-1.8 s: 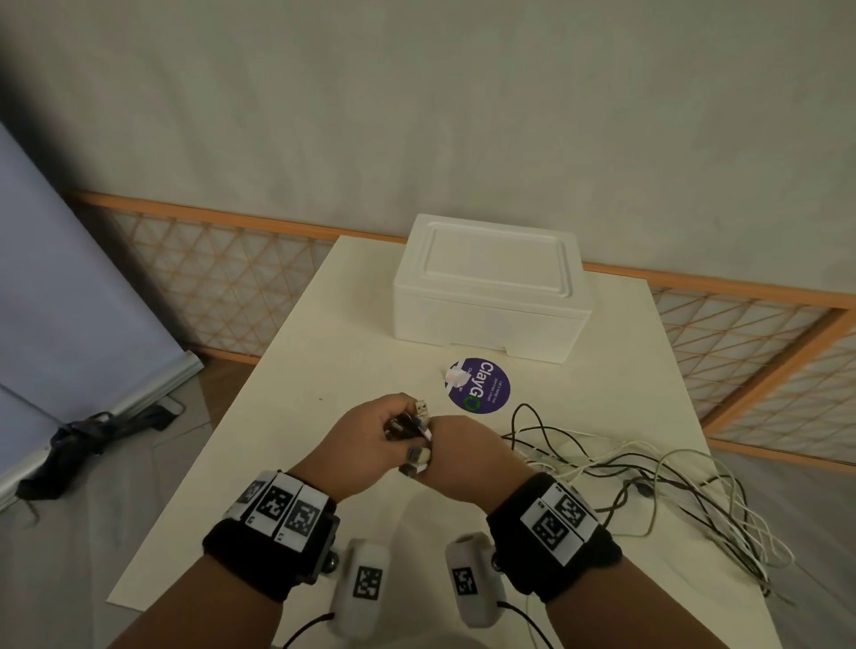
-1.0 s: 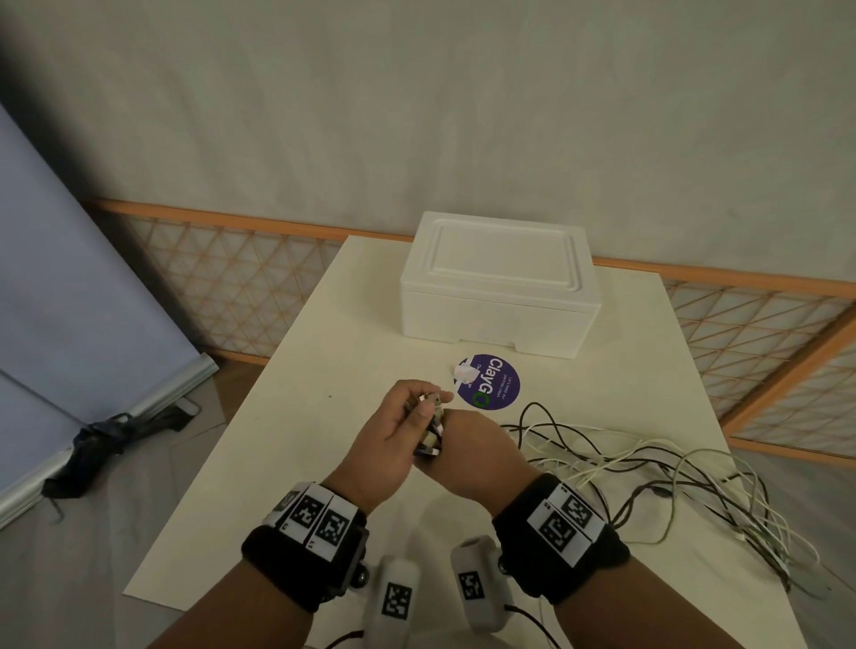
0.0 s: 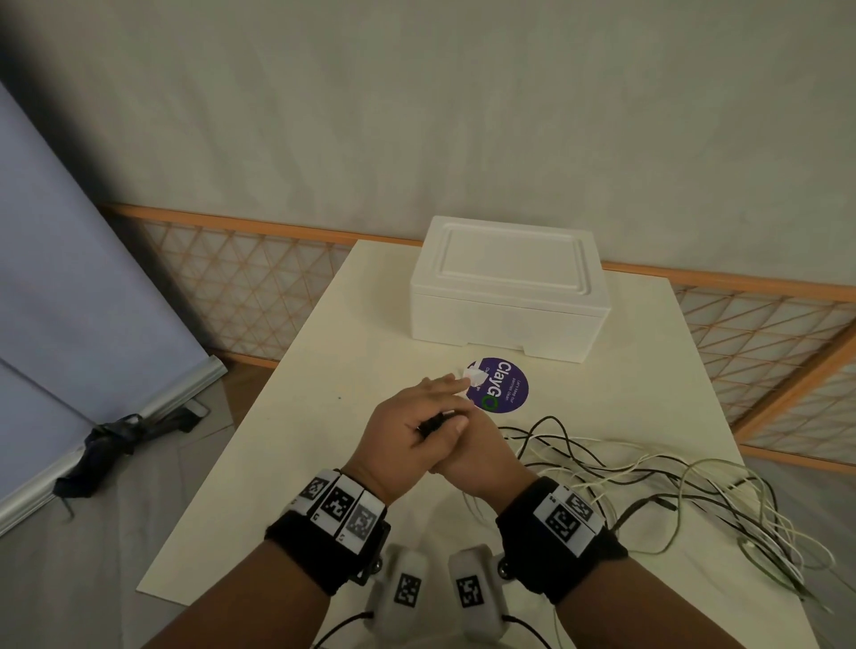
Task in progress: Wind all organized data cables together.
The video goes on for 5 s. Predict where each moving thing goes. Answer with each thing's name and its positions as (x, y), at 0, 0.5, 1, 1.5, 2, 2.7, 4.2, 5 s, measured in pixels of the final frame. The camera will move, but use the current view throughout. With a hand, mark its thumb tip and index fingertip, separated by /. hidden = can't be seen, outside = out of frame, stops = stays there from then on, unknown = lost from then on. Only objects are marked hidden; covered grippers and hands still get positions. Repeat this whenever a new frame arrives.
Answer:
left hand: (460, 415)/(474, 387) (465, 400)/(472, 400) (443, 393)/(464, 376) (395, 339)/(413, 334) (418, 382)/(437, 392) (403, 356)/(434, 382) (469, 412)/(473, 386) (414, 458)/(438, 393)
right hand: (417, 444)/(404, 424) (419, 431)/(408, 423) (415, 440)/(411, 422) (427, 440)/(426, 430) (397, 446)/(421, 401) (403, 438)/(408, 424) (420, 431)/(424, 443) (431, 460)/(434, 455)

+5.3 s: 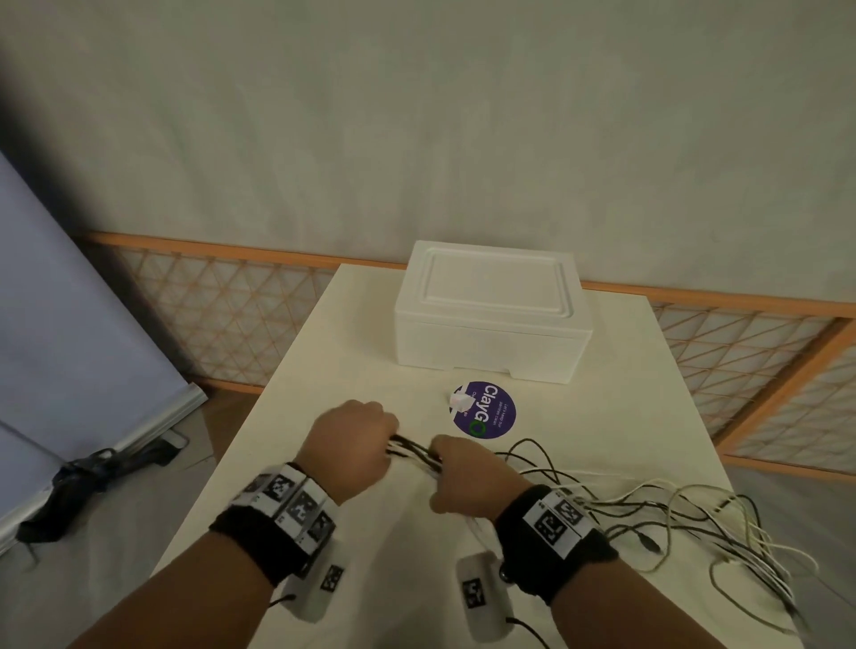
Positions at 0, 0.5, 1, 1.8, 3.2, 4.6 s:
bundle of black and white data cables: (415, 452) (427, 433) (460, 401) (486, 326) (400, 330) (397, 341)
left hand: (369, 472)/(374, 457) (418, 498)/(420, 391) (436, 401)/(418, 409) (416, 283)/(412, 297) (376, 301)/(362, 318) (370, 310)/(350, 326)
right hand: (432, 498)/(434, 470) (441, 427)/(445, 422) (482, 439)/(475, 404) (578, 395)/(582, 388) (416, 327)/(392, 339) (399, 337)/(390, 345)

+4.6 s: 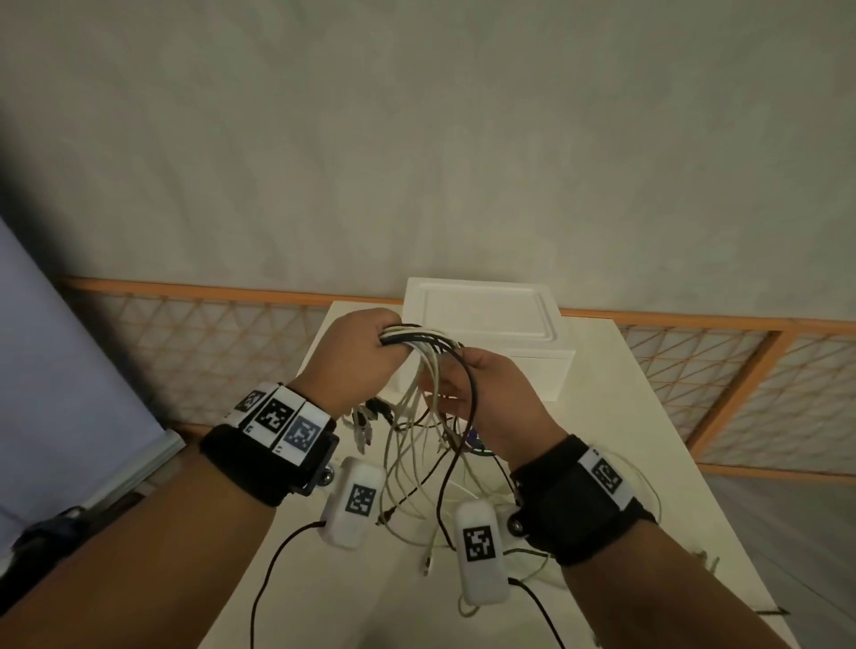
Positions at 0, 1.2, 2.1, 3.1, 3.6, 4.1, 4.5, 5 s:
bundle of black and white data cables: (431, 364) (445, 367) (449, 341) (430, 366) (390, 340) (433, 331) (389, 316) (399, 299)
left hand: (405, 339)/(394, 353) (412, 331)/(396, 354) (416, 395)/(403, 316) (394, 338)/(383, 349) (320, 285)/(309, 290) (398, 291)/(386, 297) (336, 250)/(321, 261) (342, 211)/(331, 219)
right hand: (433, 361)/(422, 369) (473, 377)/(492, 349) (459, 360)/(470, 370) (468, 433)/(470, 409) (600, 525)/(584, 487) (475, 331)/(452, 329) (483, 452)/(481, 420) (479, 450)/(479, 457)

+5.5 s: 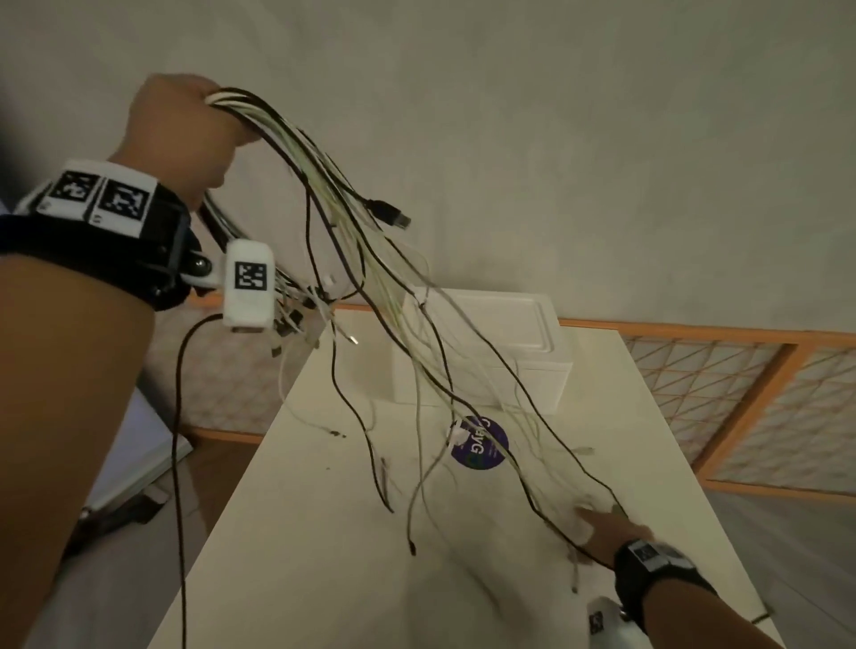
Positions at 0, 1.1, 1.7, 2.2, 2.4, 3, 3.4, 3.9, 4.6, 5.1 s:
bundle of black and white data cables: (361, 248) (436, 296) (445, 357) (438, 368) (441, 368) (400, 435) (414, 463) (383, 489) (382, 482) (383, 496)
left hand: (271, 121)/(255, 131) (385, 221)/(368, 235) (428, 349)/(424, 362) (428, 419)/(403, 363) (431, 381)/(418, 436) (371, 375)/(366, 390) (347, 372)/(330, 397) (405, 429)/(399, 452) (419, 450)/(417, 452) (428, 444)/(424, 445)
right hand: (559, 563)/(571, 524) (561, 523)/(569, 515) (455, 359)/(469, 255) (436, 382)/(437, 392) (443, 377)/(444, 388) (405, 458)/(419, 455) (445, 526)/(469, 505) (358, 362)/(349, 343) (357, 398)/(345, 393) (376, 378)/(363, 392)

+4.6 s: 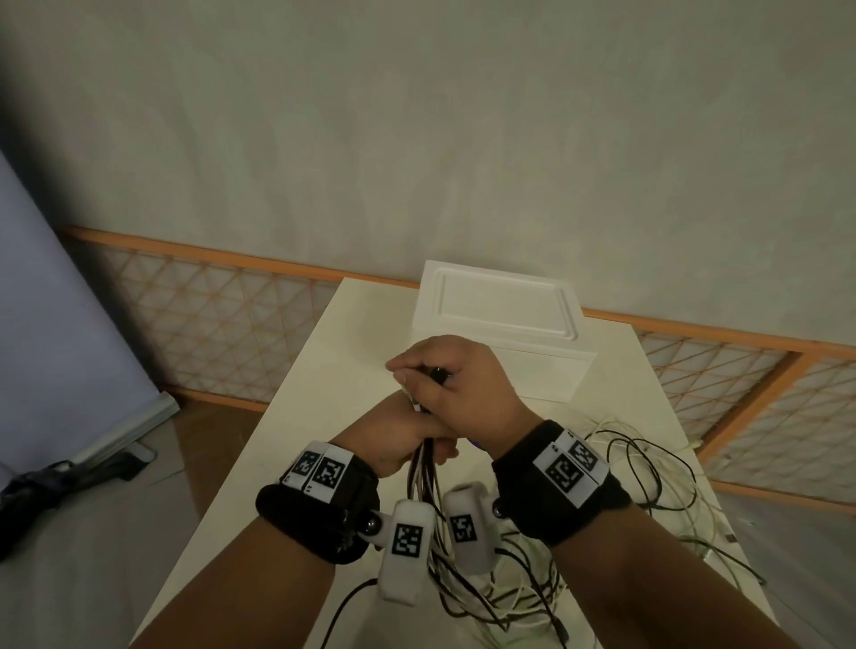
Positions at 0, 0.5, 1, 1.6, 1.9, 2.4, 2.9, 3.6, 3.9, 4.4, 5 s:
bundle of black and white data cables: (424, 462) (424, 476) (424, 458) (406, 399) (406, 407) (413, 402) (424, 405) (432, 407) (432, 414) (414, 395) (430, 399)
left hand: (461, 431)/(459, 432) (473, 425)/(471, 426) (461, 396)/(460, 393) (356, 336)/(403, 333) (374, 338)/(410, 350) (404, 347)/(423, 329) (430, 369)/(448, 371) (433, 375)/(459, 380) (447, 370)/(437, 397) (429, 403)/(435, 392) (429, 364)/(453, 345)
right hand: (403, 370)/(388, 364) (431, 350)/(409, 365) (452, 387)/(451, 319) (399, 422)/(410, 402) (409, 446)/(412, 440) (407, 428)/(408, 409) (406, 416)/(410, 398) (398, 426)/(408, 405) (391, 426)/(395, 408) (381, 453)/(391, 412) (393, 428)/(402, 425)

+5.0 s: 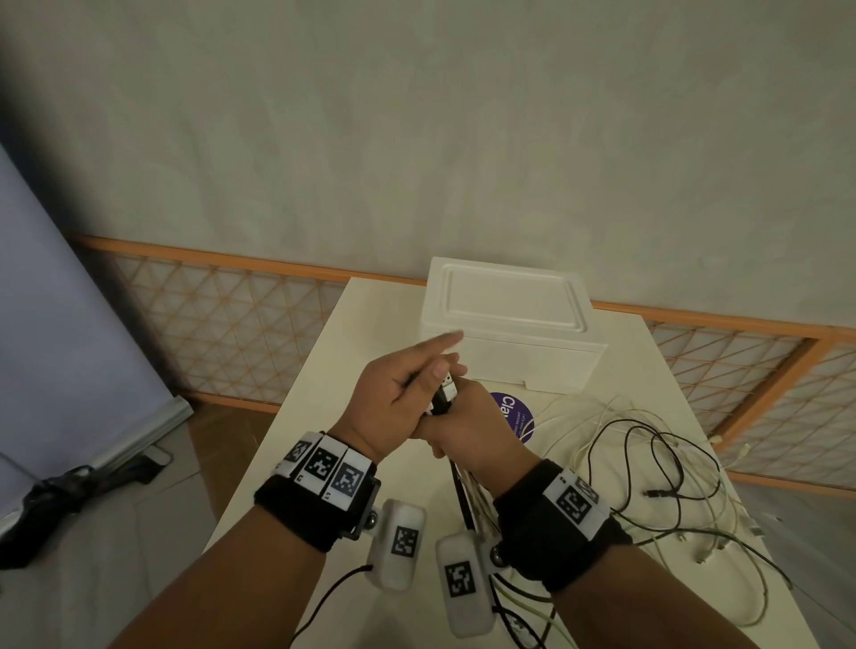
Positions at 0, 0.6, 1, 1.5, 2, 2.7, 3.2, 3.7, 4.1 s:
bundle of black and white data cables: (443, 393) (434, 389) (435, 392) (455, 378) (444, 383) (433, 385) (442, 397) (436, 382) (435, 386)
left hand: (441, 358)/(464, 339) (414, 323)/(460, 330) (435, 337)/(464, 344) (417, 354)/(423, 369) (421, 352)/(430, 356) (417, 347)/(418, 374) (447, 353)/(465, 355) (445, 382)/(434, 324) (460, 427)/(465, 386)
right hand: (406, 423)/(416, 419) (417, 426)/(420, 418) (408, 417)/(410, 400) (421, 396)/(431, 377) (413, 395)/(426, 371) (425, 399)/(423, 369) (420, 404)/(417, 395) (405, 403)/(404, 385) (383, 403)/(402, 376)

